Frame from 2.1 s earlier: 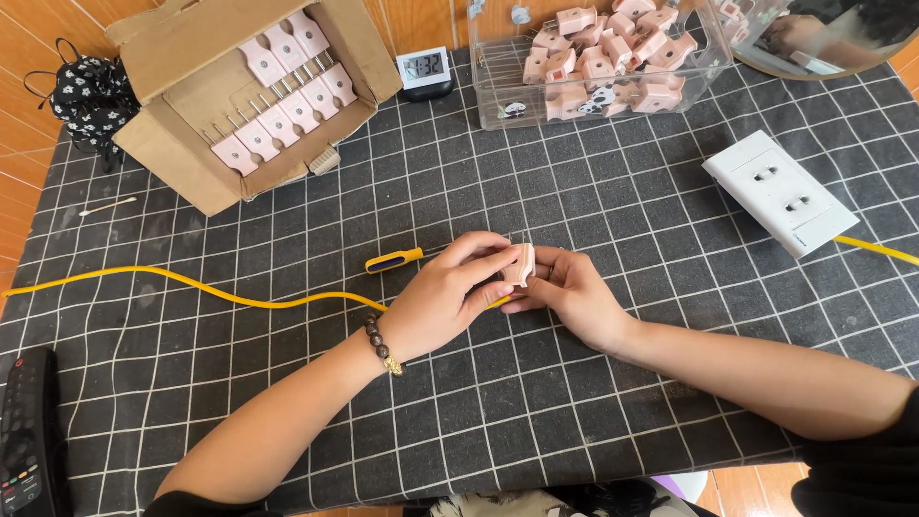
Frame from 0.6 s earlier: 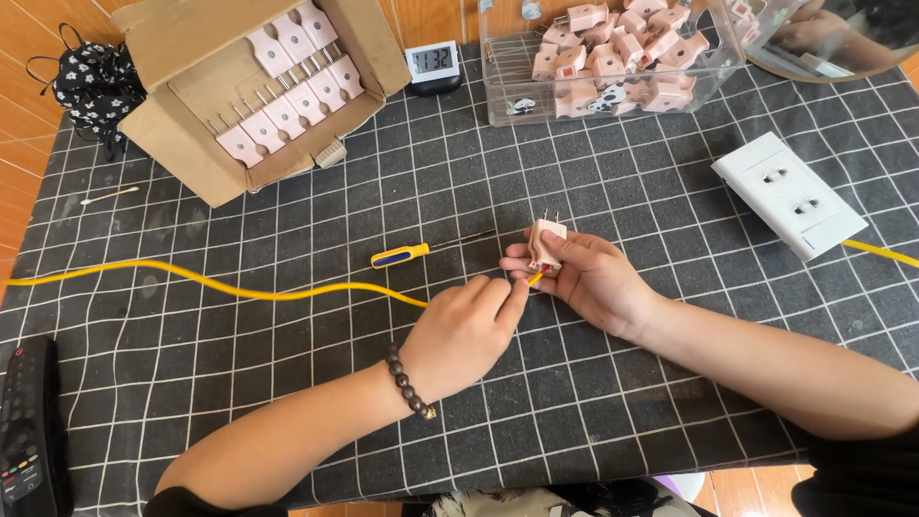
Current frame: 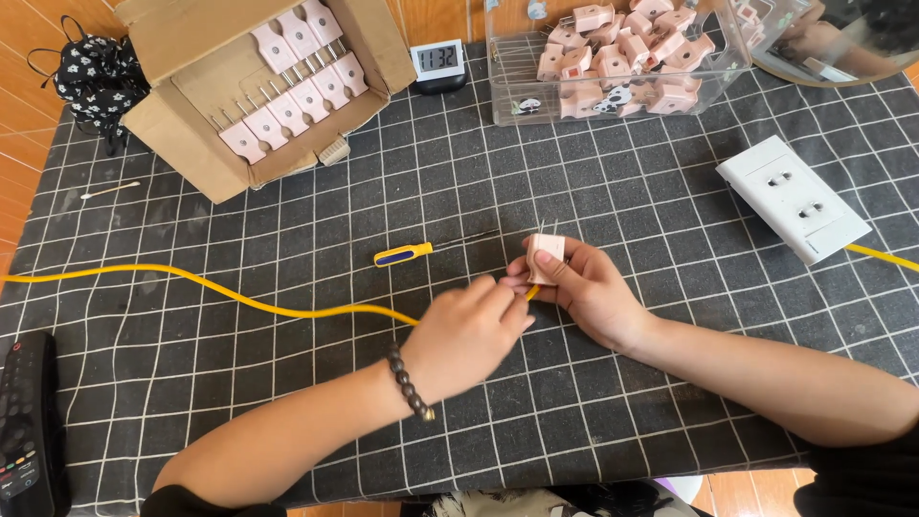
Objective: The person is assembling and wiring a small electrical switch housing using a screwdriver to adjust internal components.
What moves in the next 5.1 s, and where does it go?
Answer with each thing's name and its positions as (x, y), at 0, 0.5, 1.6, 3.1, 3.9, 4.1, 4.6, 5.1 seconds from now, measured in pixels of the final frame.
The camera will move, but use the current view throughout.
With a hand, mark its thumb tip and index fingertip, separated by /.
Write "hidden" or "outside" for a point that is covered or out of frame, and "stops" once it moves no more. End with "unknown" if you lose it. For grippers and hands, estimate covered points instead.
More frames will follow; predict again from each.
pink plug body with prongs: (546, 260) (534, 275) (529, 276) (530, 278) (525, 285) (522, 292) (522, 295) (527, 289)
pink plug cover: (547, 256) (531, 269) (525, 269) (526, 272) hidden hidden hidden (446, 271)
left hand: (514, 312)/(524, 298) (533, 301)/(534, 266) (527, 291)/(530, 257) (529, 288)/(532, 265) (506, 262)/(515, 244) (517, 258)/(523, 246) (511, 264)/(516, 259) (440, 292)/(462, 250)
right hand: (538, 250)/(520, 246) (530, 277)/(513, 280) (524, 289)/(499, 272) (520, 288)/(496, 274) (526, 274)/(493, 272) (522, 278)/(491, 286) (518, 285)/(489, 291) (522, 278)/(495, 286)

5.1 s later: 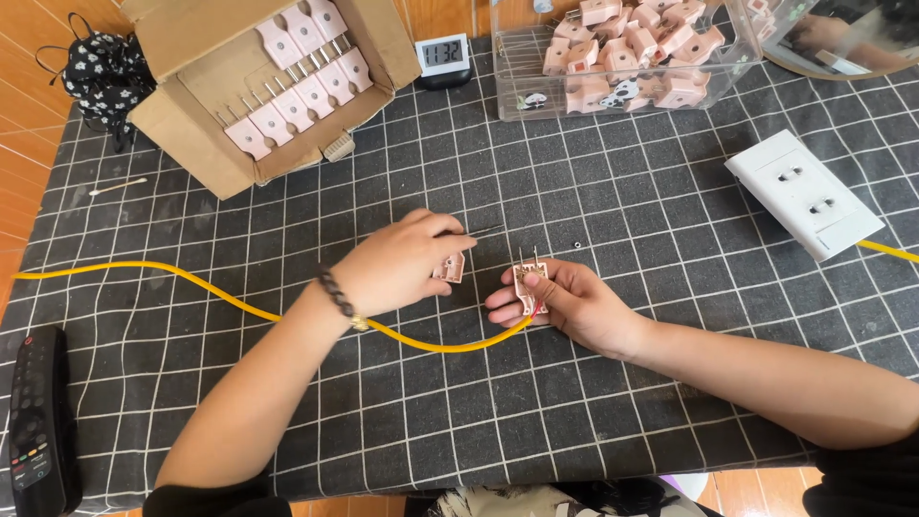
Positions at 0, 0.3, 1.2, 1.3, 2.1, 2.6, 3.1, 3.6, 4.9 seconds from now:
pink plug cover: (449, 267) (476, 241) hidden hidden hidden hidden (529, 275) (536, 277) (530, 287)
left hand: (444, 288)/(465, 247) (471, 252)/(486, 221) (475, 298)/(488, 263) (475, 298)/(486, 263) (465, 299)/(481, 285) (476, 295)/(483, 264) (528, 307)/(529, 268) (538, 304)/(540, 279) (456, 273)/(462, 260)
right hand: (526, 275)/(499, 283) (526, 274)/(499, 281) (530, 267)/(502, 269) (531, 266)/(504, 268) (530, 265)/(503, 268) (531, 265)/(504, 269) (527, 271)/(505, 274) (526, 299)/(509, 281) (511, 296)/(495, 273)

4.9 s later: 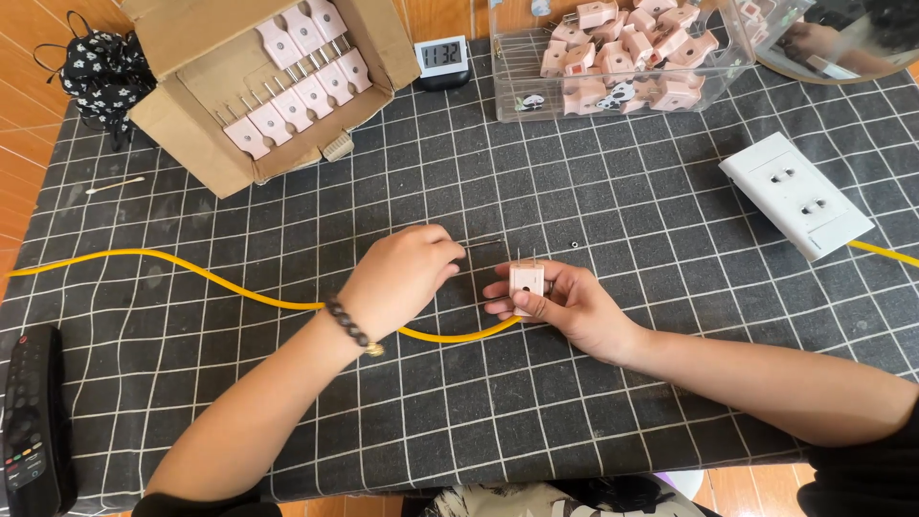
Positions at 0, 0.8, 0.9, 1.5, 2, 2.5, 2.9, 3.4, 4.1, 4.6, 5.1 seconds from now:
pink plug body with prongs: (527, 289) (517, 293) (516, 294) (517, 292) (521, 282) (515, 279) (518, 280) (507, 271) (526, 292) (521, 276) (549, 241)
pink plug cover: (527, 287) (517, 292) (516, 293) (517, 292) (521, 282) (513, 282) (515, 283) (500, 273) (519, 293) (517, 277) (549, 239)
yellow cable: (273, 302) (267, 308) (266, 309) (266, 308) (265, 306) (264, 302) (267, 299) (266, 294) (265, 305) (265, 296) (256, 288)
yellow-handled screwdriver: (478, 238) (468, 228) (467, 229) (460, 218) (423, 248) (423, 248) (423, 248) (423, 248) (423, 248) (423, 248) (417, 241)
small metal screw: hidden hidden hidden hidden (499, 268) hidden hidden hidden hidden hidden (549, 239)
left hand: (453, 273)/(459, 260) (441, 264)/(448, 256) (445, 261)/(454, 254) (437, 259)/(447, 255) (487, 270)/(495, 264) (513, 292)/(503, 243) (519, 289)/(521, 273) (501, 270)/(506, 252) (521, 289)/(526, 260) (517, 280)/(515, 252) (393, 263)/(407, 233)
right hand: (508, 296)/(492, 273) (504, 307)/(501, 297) (504, 306)/(503, 296) (504, 304)/(502, 297) (506, 297)/(499, 278) (504, 305)/(499, 255) (519, 311)/(520, 229) (574, 250)/(574, 246) (525, 286)/(520, 289) (515, 310)/(514, 281) (542, 254)/(543, 244)

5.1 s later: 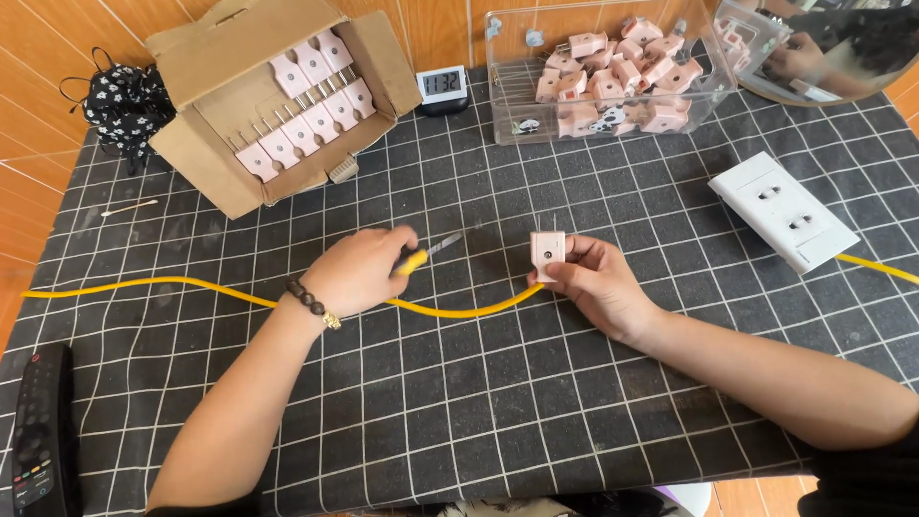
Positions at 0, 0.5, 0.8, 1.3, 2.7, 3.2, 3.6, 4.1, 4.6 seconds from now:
pink plug body with prongs: (549, 256) (543, 254) (542, 254) (536, 257) (534, 258) (530, 260) (531, 259) (528, 261) (524, 263)
pink plug cover: (549, 254) (543, 253) (541, 255) (532, 260) (530, 260) (526, 262) (526, 260) (523, 262) (520, 265)
yellow-handled screwdriver: (422, 257) (480, 269) (475, 281) (469, 290) (473, 290) (485, 292) (473, 292) (472, 288) (478, 294)
small metal screw: (549, 254) (543, 253) (541, 256) (531, 263) (527, 264) (525, 266) stops
left hand: (399, 278)/(412, 250) (471, 282)/(484, 263) (474, 286)/(474, 277) (473, 287)/(464, 294) (475, 301)/(465, 276) (493, 319)/(498, 293) (491, 309)/(472, 272) (472, 304)/(468, 286) (496, 324)/(496, 312)
right hand: (542, 268)/(543, 259) (536, 272)/(541, 259) (535, 274)/(540, 260) (525, 280)/(534, 264) (517, 283)/(530, 268) stops

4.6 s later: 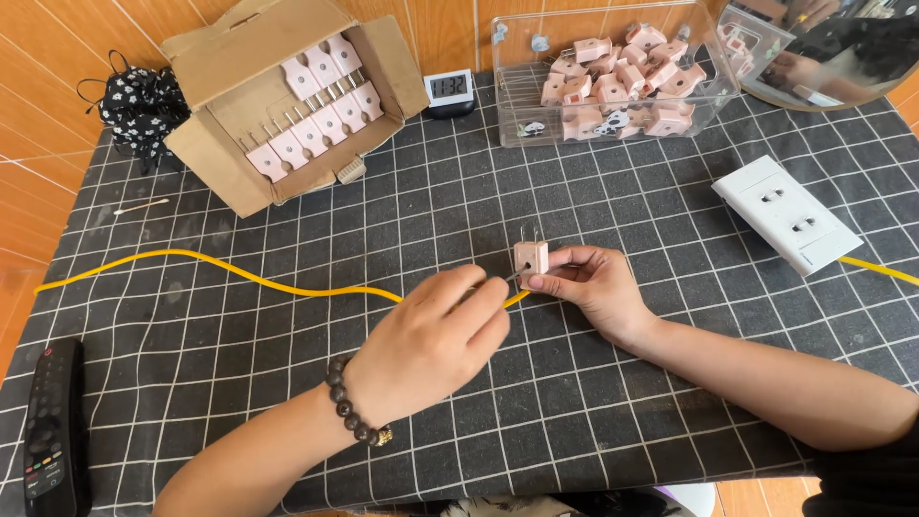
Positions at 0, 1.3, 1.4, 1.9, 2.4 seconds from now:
pink plug body with prongs: (531, 261) (536, 261) (534, 263) (532, 260) (546, 246)
pink plug cover: (527, 263) (531, 264) (530, 266) (528, 261) (543, 246)
yellow-handled screwdriver: (488, 289) (483, 291) (490, 293) (471, 260) (427, 237)
small metal screw: (527, 264) (530, 267) (529, 269) (528, 261) (543, 245)
left hand: (505, 318)/(505, 306) (498, 307)/(496, 306) (508, 318)/(513, 308) (471, 256)/(479, 259) (458, 253)/(469, 241)
right hand: (528, 282)/(533, 266) (528, 283)/(531, 266) (526, 287)/(531, 268) (528, 280)/(531, 260) (564, 243)/(533, 220)

